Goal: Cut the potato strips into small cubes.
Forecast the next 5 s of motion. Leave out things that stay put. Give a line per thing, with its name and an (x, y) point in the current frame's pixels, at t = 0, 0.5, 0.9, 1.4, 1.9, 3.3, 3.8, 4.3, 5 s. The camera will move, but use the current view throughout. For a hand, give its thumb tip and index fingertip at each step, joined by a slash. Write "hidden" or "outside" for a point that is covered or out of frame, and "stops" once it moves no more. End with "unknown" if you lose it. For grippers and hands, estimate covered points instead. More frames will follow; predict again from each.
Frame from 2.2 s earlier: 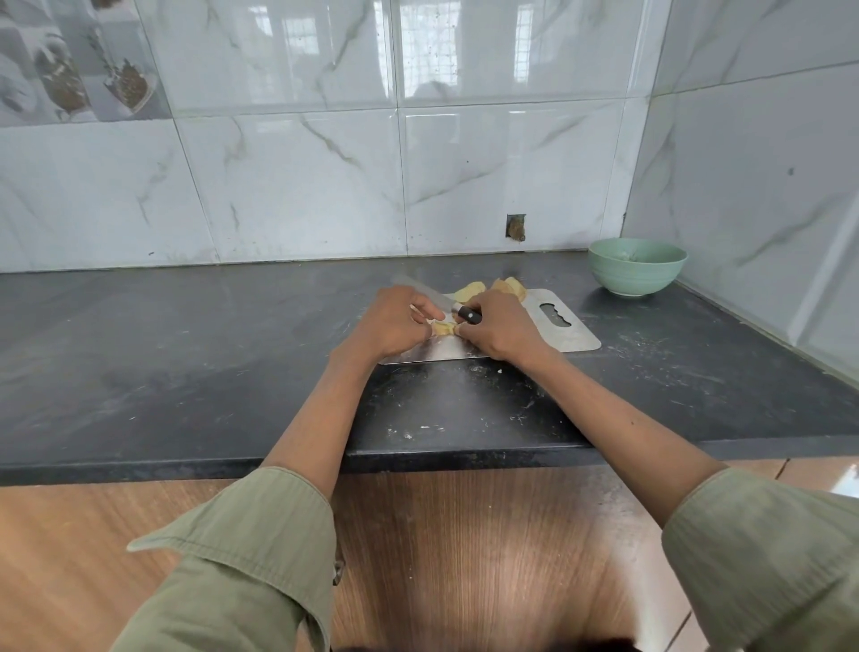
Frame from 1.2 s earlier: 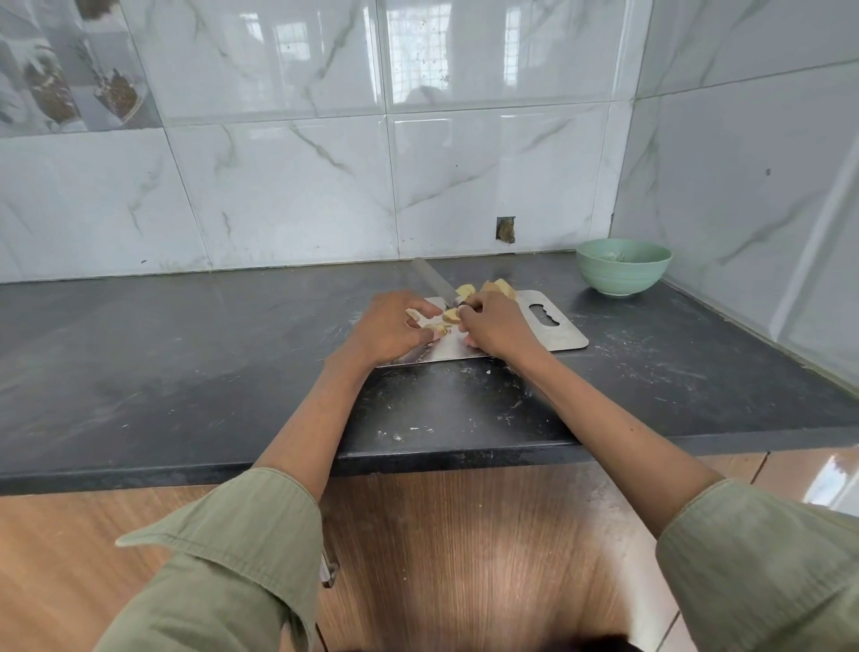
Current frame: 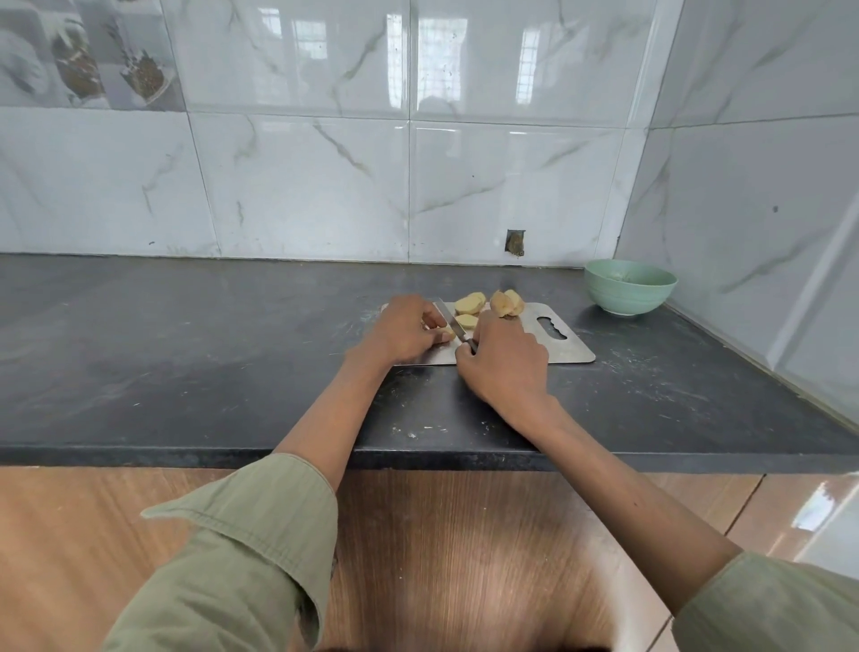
black-handled kitchen knife: (458, 329) (458, 330) (454, 331) (458, 330) (449, 333) (443, 330) (444, 329) (451, 314) (467, 301)
left hand: (447, 336)/(443, 329) (445, 336)/(442, 331) (443, 336)/(442, 332) (445, 333)/(442, 331) (436, 336)/(438, 337) (437, 338)/(439, 333) (437, 337)/(438, 335) (432, 332)/(433, 334) (440, 301)/(435, 325)
right hand: (471, 340)/(482, 337) (467, 340)/(471, 334) (465, 342)/(466, 340) (467, 338)/(470, 330) (455, 342)/(458, 335) (451, 343)/(451, 335) (450, 348)/(454, 339) (458, 316)/(459, 320) (476, 308)/(477, 306)

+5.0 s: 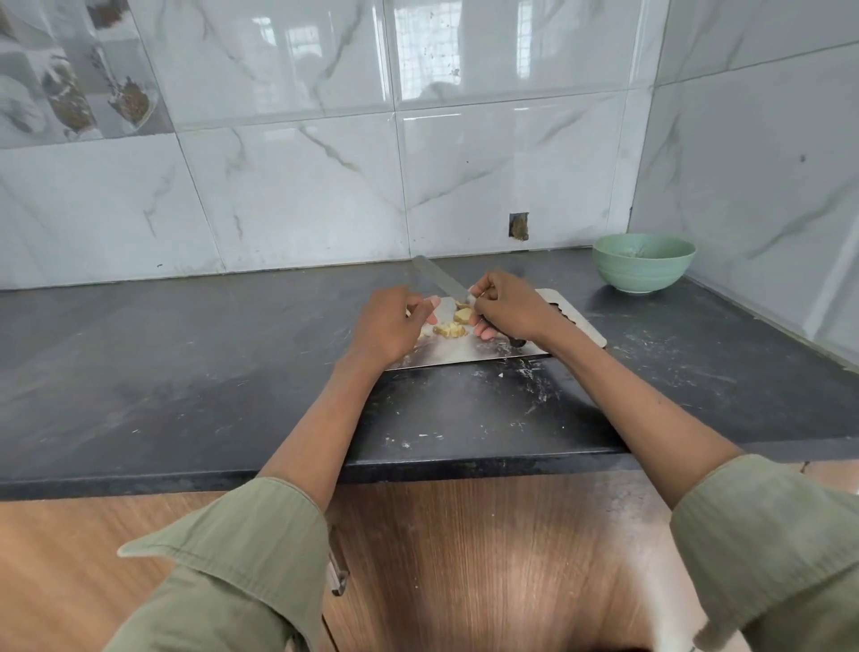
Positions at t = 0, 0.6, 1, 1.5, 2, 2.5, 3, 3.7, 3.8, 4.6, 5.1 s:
black-handled kitchen knife: (464, 296) (484, 270) (487, 271) (485, 274) (485, 275) (520, 307) (516, 334) (510, 330) stops
thick pale yellow potato slice: (464, 316) (464, 316) (472, 316) (466, 316) (475, 321) (491, 329) stops
left hand: (435, 298)/(433, 323) (451, 324)/(437, 312) (465, 324)/(464, 319) (456, 314)/(451, 305) (468, 324)/(469, 318) (497, 330)/(488, 322) (491, 330)/(489, 323) stops
right hand: (473, 302)/(475, 300) (490, 276)/(493, 276) (495, 277)/(498, 276) (494, 279)/(497, 278) (496, 281)/(497, 280) (536, 321)/(536, 317) (532, 343)/(525, 323) (528, 344)/(520, 337) (528, 344)/(520, 339) (519, 354)/(519, 342) (515, 349)/(520, 335)

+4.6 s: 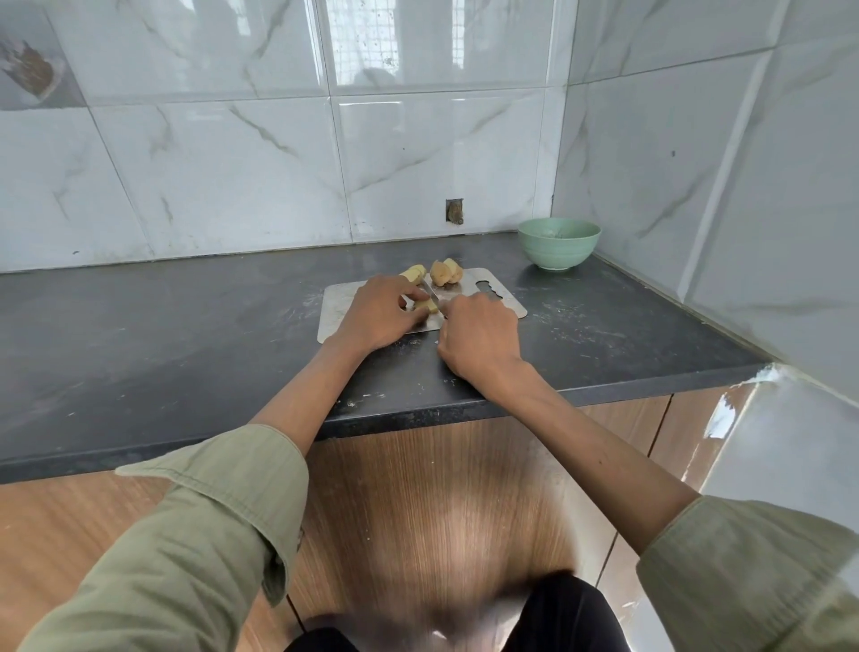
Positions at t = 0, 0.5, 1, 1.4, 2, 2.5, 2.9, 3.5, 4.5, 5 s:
right hand: (452, 323)/(452, 312) (449, 319)/(454, 307) (452, 319)/(446, 308) (452, 318)/(455, 305) (446, 321)/(445, 312) (444, 314)/(440, 300) (441, 317)/(441, 310) (447, 318)/(441, 303) (440, 319)/(430, 304) (435, 318)/(436, 311)

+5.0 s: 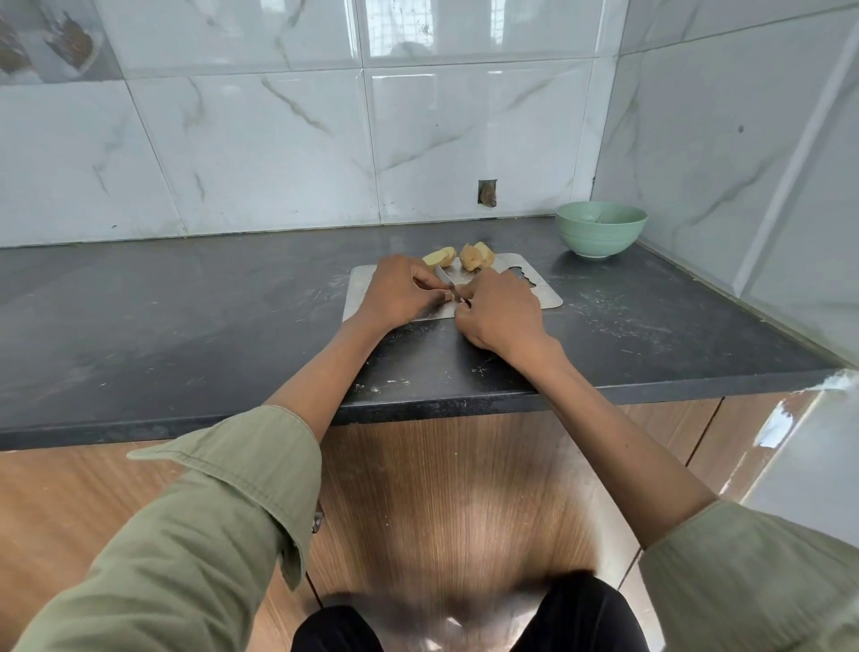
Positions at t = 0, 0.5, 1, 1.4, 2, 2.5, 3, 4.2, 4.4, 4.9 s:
black-handled kitchen knife: (455, 292) (457, 292) (452, 293) (483, 273) (478, 286) (471, 286) (466, 288) (464, 289) (470, 285) (471, 285)
thick pale yellow potato slice: (448, 294) (445, 293) (446, 293) (457, 291) (450, 289) (451, 289) (450, 290) (443, 288) (441, 289) (437, 281)
left hand: (446, 299)/(444, 292) (439, 296)/(442, 292) (438, 297)/(443, 293) (436, 296)/(465, 279) (453, 293)/(454, 275) (451, 293)/(451, 281) (450, 291)/(446, 283) (451, 291)/(449, 289) (450, 292)/(446, 285) (434, 286)/(437, 277)
right hand: (465, 304)/(465, 297) (469, 304)/(457, 284) (464, 307)/(457, 301) (488, 283)/(487, 259) (485, 294)/(481, 274) (479, 298)/(476, 278) (475, 302)/(472, 296) (472, 303)/(473, 290) (478, 299)/(474, 286) (478, 295)/(475, 277)

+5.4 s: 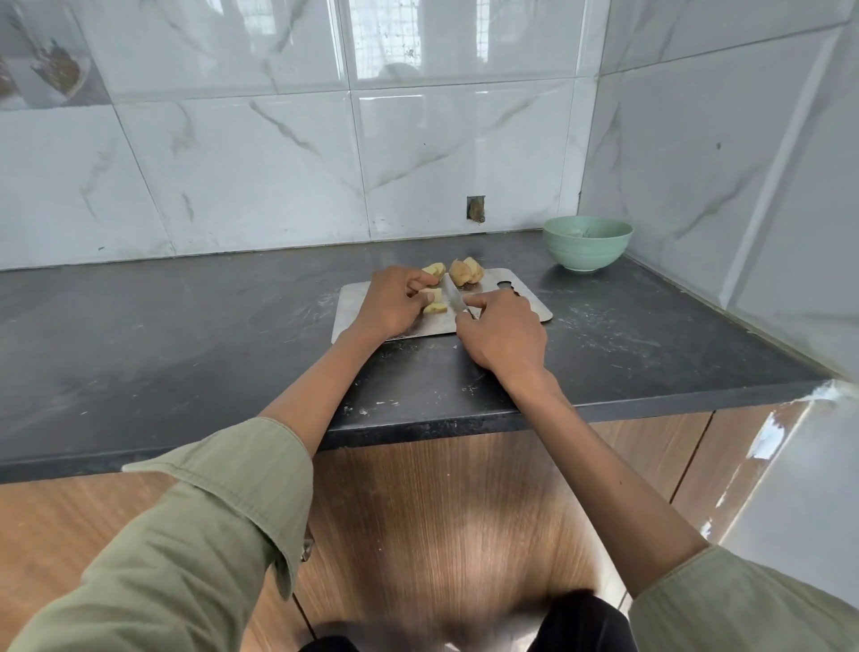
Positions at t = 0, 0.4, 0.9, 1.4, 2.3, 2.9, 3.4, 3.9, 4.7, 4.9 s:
left hand: (426, 297)/(432, 285) (430, 294)/(434, 297) (433, 303)/(436, 306) (440, 307)/(437, 297) stops
right hand: (466, 311)/(465, 292) (465, 312)/(463, 293) (459, 315)/(460, 307) (460, 315)/(459, 306) (462, 313)/(457, 294) (465, 315)/(461, 301) (457, 317)/(455, 300) (454, 319)/(451, 310) (449, 319)/(459, 314) (445, 319)/(447, 310)

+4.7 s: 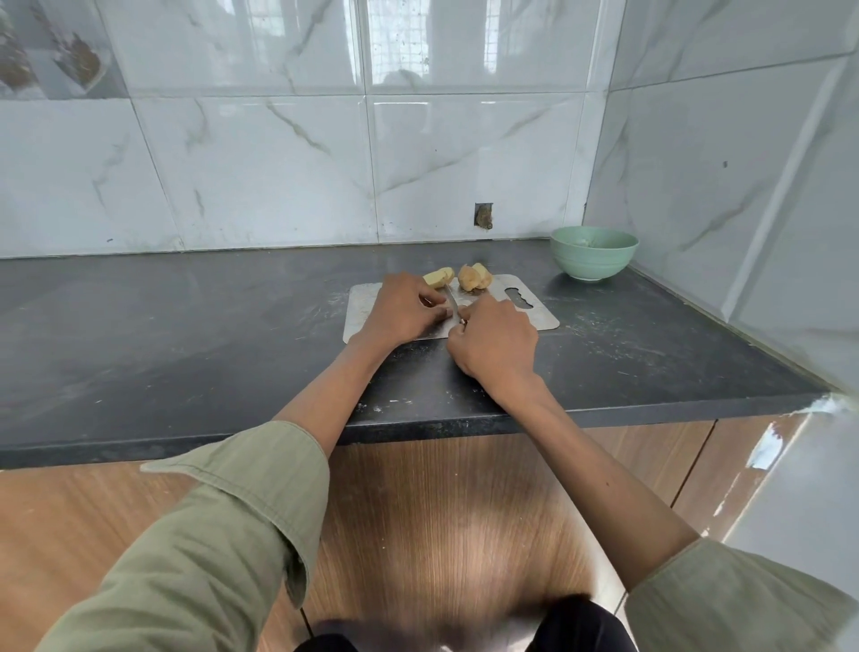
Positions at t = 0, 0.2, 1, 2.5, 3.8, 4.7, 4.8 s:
black-handled kitchen knife: (458, 313) (455, 310) (450, 313) (445, 312) (475, 303) (417, 312) (410, 313)
thick pale yellow potato slice: (446, 309) (442, 308) (442, 312) (443, 306) (454, 305) (404, 309) (399, 311)
left hand: (449, 311)/(445, 304) (441, 307)/(443, 302) (444, 312)/(444, 305) (432, 316)/(442, 309) (394, 276)/(405, 268) (390, 268)/(399, 285) (391, 269)/(398, 284)
right hand: (460, 321)/(469, 317) (457, 322)/(457, 313) (457, 324)/(464, 323) (454, 325)/(454, 330) (477, 312)/(479, 313) (420, 323)/(421, 310) (413, 322)/(414, 314)

